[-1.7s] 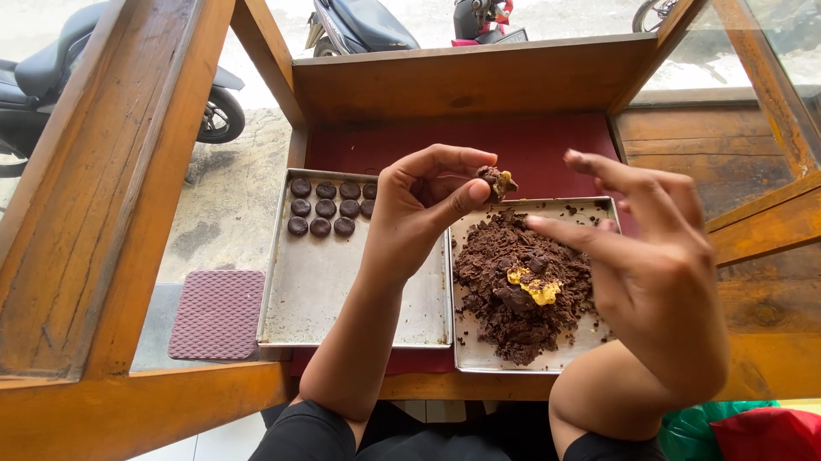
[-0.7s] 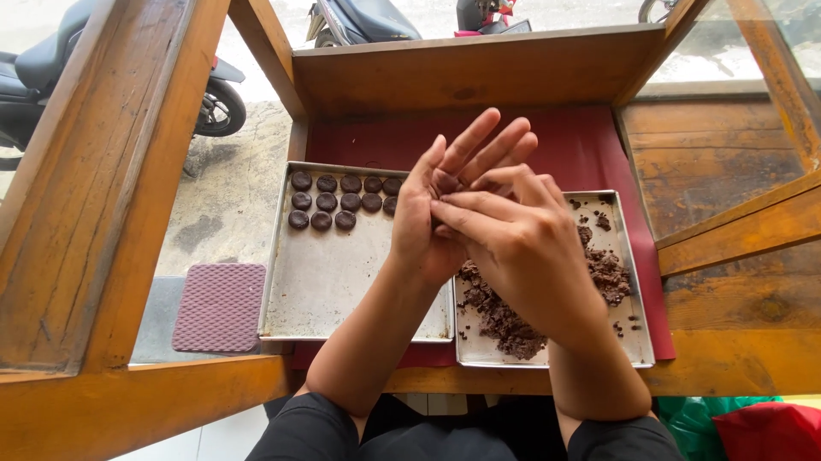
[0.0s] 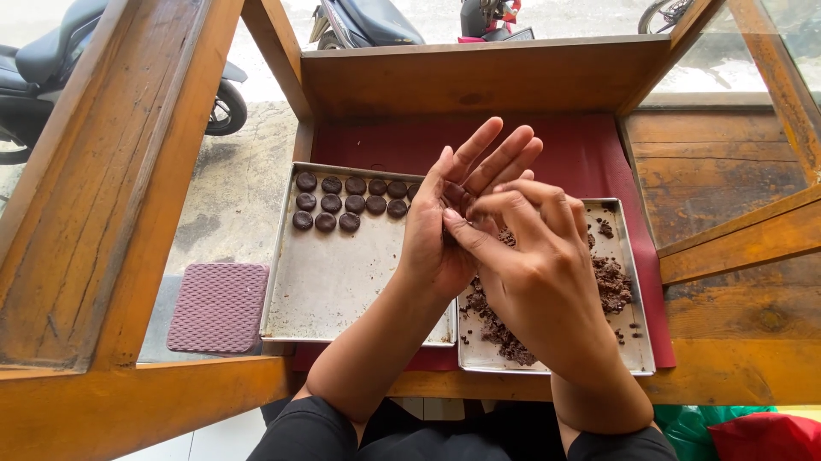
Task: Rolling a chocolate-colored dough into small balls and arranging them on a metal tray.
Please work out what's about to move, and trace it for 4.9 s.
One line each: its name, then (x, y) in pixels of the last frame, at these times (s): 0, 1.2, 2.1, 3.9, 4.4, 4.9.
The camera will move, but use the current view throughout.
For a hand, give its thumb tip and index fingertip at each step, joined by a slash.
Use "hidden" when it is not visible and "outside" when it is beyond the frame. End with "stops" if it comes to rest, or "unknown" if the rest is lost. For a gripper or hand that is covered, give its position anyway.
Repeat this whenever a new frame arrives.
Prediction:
left hand: (451, 148)/(500, 123) (452, 166)/(508, 131) (449, 168)/(506, 128) (491, 221)/(520, 144) (510, 191)/(552, 200) (501, 190)/(541, 207)
right hand: (464, 227)/(445, 211) (494, 230)/(474, 223) (487, 242)/(476, 205) (492, 216)/(484, 109) (461, 268)/(433, 181) (478, 264)/(491, 129)

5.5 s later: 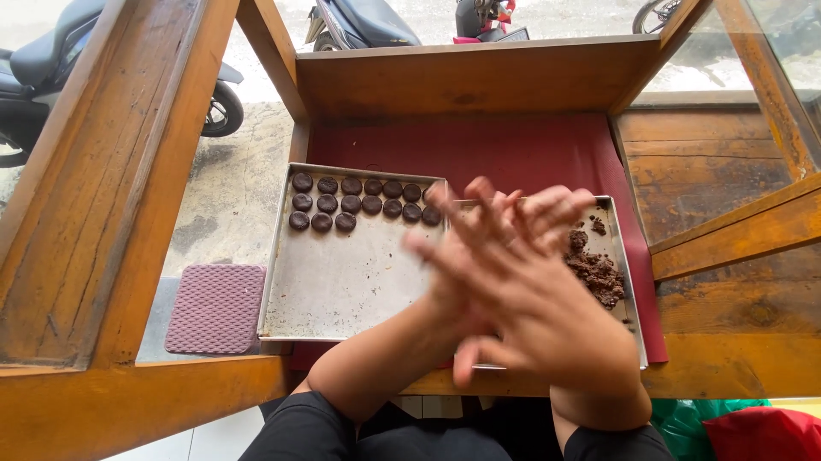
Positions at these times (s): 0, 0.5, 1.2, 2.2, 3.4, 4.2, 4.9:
left hand: (483, 193)/(530, 178) (487, 206)/(532, 186) (490, 212)/(545, 196) (454, 172)/(519, 150) (467, 175)/(536, 162) (460, 173)/(532, 163) (462, 173)/(530, 159)
right hand: (456, 349)/(414, 234) (452, 248)/(456, 158) (457, 287)/(438, 194) (482, 279)/(451, 217) (517, 256)/(470, 202) (489, 306)/(433, 250) (486, 296)/(445, 240)

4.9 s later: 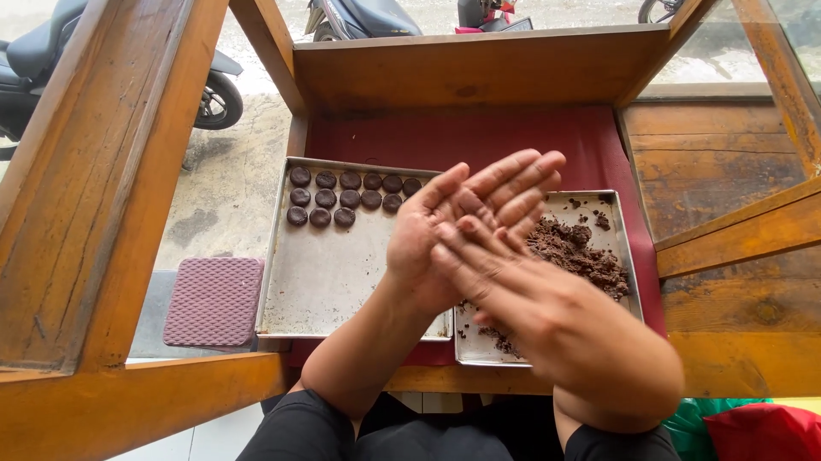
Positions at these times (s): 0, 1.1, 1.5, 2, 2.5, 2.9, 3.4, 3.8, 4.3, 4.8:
left hand: (465, 169)/(535, 155) (448, 170)/(518, 151) (448, 172)/(520, 149) (459, 174)/(528, 157) (446, 169)/(515, 140) (462, 170)/(536, 154) (459, 166)/(535, 155) (452, 165)/(527, 153) (461, 174)/(537, 161) (460, 179)/(535, 161)
right hand: (488, 297)/(446, 239) (519, 262)/(473, 210) (507, 258)/(473, 200) (488, 297)/(444, 241) (496, 272)/(476, 199) (481, 273)/(463, 203) (482, 334)/(437, 267) (501, 315)/(456, 251) (488, 285)/(475, 207) (474, 333)/(429, 271)

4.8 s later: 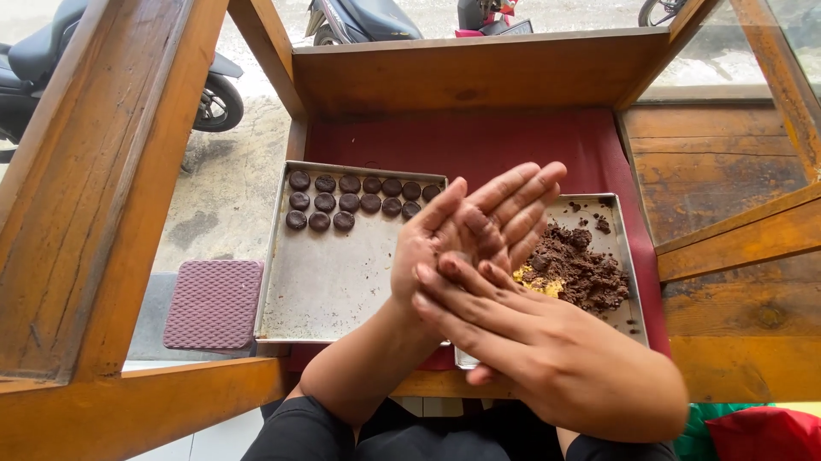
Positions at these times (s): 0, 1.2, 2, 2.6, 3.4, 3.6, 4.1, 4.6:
small piece of chocolate dough: hidden (475, 214) (466, 230) (459, 242) (457, 231) (457, 228) (459, 225) (461, 221)
left hand: (460, 184)/(536, 166) (446, 176)/(521, 154) (450, 176)/(530, 159) (450, 174)/(531, 156) (446, 169)/(531, 156) (434, 166)/(517, 146) (445, 167)/(530, 155) (447, 172)/(526, 153)
right hand: (475, 340)/(429, 278) (506, 287)/(475, 216) (480, 295)/(460, 223) (479, 299)/(465, 213) (458, 343)/(419, 285) (485, 285)/(450, 224) (458, 336)/(416, 276) (496, 278)/(459, 224)

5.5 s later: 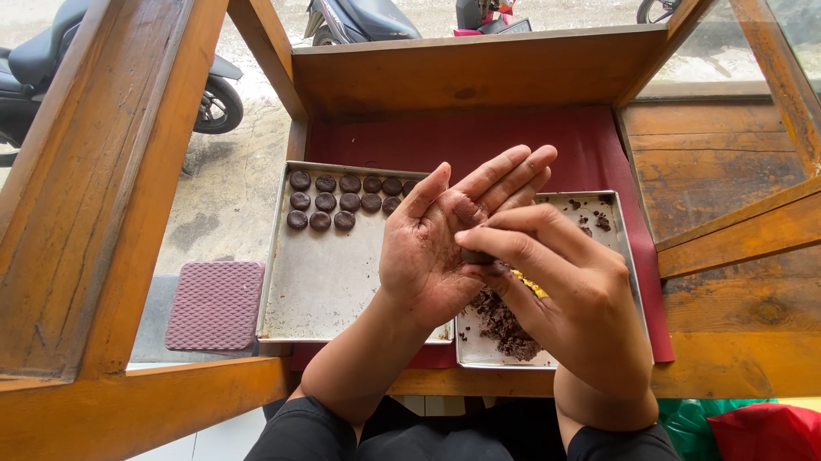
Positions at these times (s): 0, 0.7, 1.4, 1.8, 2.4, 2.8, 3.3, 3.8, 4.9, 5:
small piece of chocolate dough: (476, 254) (459, 253) (452, 259) (447, 264) (446, 267) (441, 263) (442, 264) (437, 260) (455, 263) (456, 263)
left hand: (448, 167)/(527, 149) (449, 169)/(526, 151) (446, 167)/(521, 146) (465, 171)/(515, 139) (432, 159)/(508, 130) (420, 154)/(504, 127) (425, 153)/(511, 133) (417, 152)/(501, 129) (430, 155)/(507, 134) (437, 160)/(515, 139)
right hand: (477, 256)/(467, 242) (469, 251)/(451, 238) (459, 263)/(435, 257) (461, 264)/(442, 242) (463, 258)/(453, 226) (458, 264)/(441, 232) (452, 272)/(441, 239) (456, 262)/(447, 237) (454, 277)/(432, 242) (435, 298)/(425, 215)

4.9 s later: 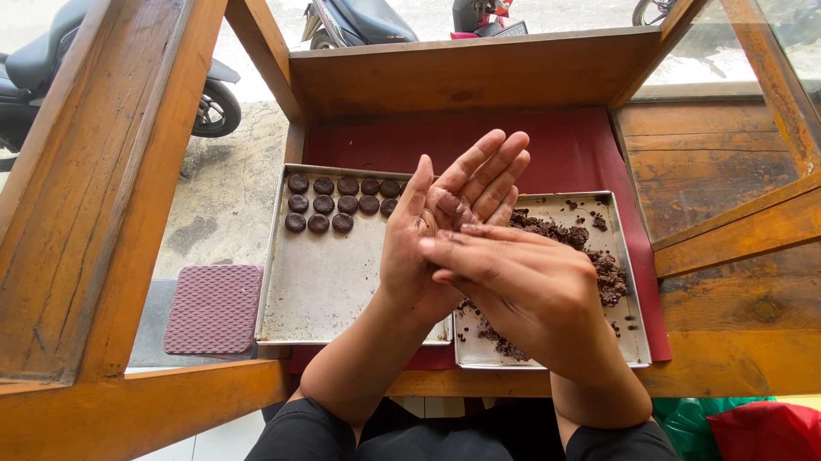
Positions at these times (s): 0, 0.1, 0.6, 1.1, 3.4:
left hand: (428, 157)/(504, 135) (435, 161)/(512, 140) (475, 188)/(547, 170) (502, 208)/(572, 187) (464, 188)/(549, 177)
right hand: (452, 277)/(430, 243) (433, 298)/(423, 216) (406, 364)/(384, 245) (444, 284)/(443, 192) (438, 419)/(398, 268)

